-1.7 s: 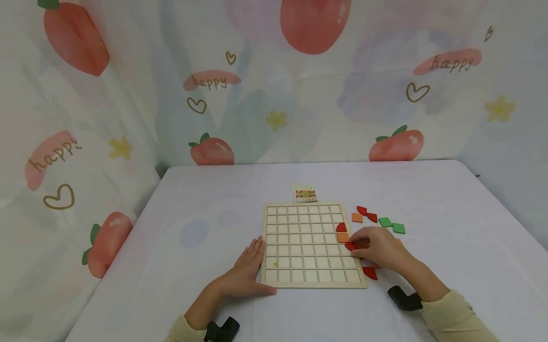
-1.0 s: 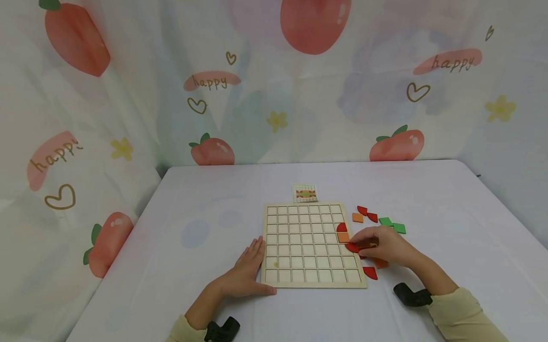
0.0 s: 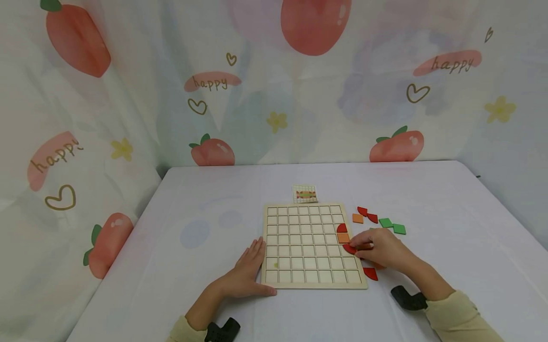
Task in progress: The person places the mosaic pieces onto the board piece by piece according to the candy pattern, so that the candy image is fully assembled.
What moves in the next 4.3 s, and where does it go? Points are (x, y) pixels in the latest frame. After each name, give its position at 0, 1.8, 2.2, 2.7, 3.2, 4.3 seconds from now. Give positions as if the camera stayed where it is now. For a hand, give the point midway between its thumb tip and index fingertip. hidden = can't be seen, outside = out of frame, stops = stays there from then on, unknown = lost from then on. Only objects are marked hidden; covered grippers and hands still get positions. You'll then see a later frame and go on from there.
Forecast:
right hand: (360, 250) (359, 251) (359, 251) (358, 251) (362, 246) (380, 235)

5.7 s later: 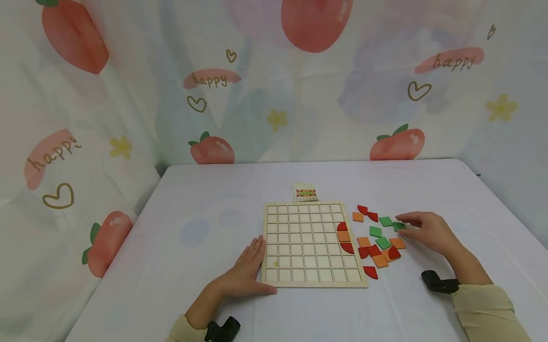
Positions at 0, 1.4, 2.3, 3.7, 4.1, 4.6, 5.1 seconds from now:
green square mosaic piece: (399, 226) (396, 227) (374, 227) (349, 233) (346, 235) (343, 236) (337, 237)
right hand: (405, 226) (403, 226) (381, 228) (358, 233) (354, 235) (350, 237) (345, 238)

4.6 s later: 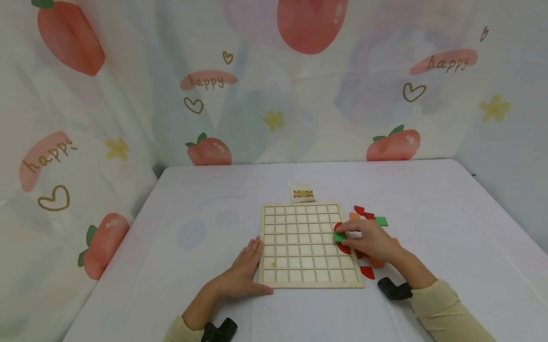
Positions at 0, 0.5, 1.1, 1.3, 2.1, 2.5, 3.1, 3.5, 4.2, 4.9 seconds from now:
green square mosaic piece: (340, 237) (334, 238) (331, 238) stops

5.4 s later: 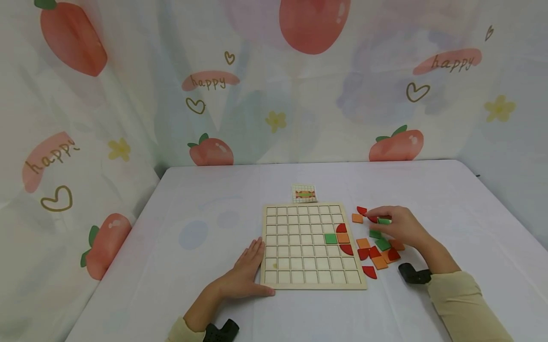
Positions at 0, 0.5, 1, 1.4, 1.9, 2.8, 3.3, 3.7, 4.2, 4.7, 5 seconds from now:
green square mosaic piece: (384, 221) (384, 221) (384, 221) (385, 222) (384, 222) (374, 222) (361, 225) (350, 227) (339, 233) (331, 236) (329, 237)
right hand: (376, 220) (383, 220) (387, 220) (389, 222) (390, 222) (380, 223) (368, 226) (357, 229) (346, 235) (339, 238) (336, 239)

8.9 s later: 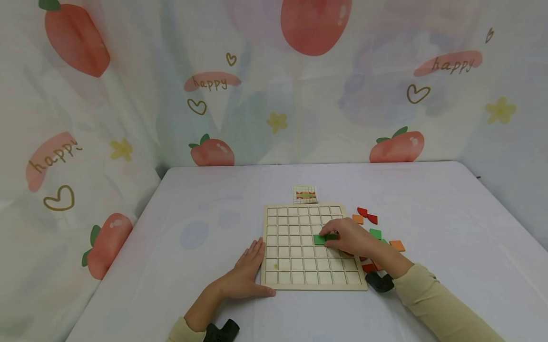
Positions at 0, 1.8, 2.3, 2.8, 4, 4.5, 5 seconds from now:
right hand: (331, 240) (329, 239) (335, 234) (345, 232) (376, 230) (380, 233) (380, 236)

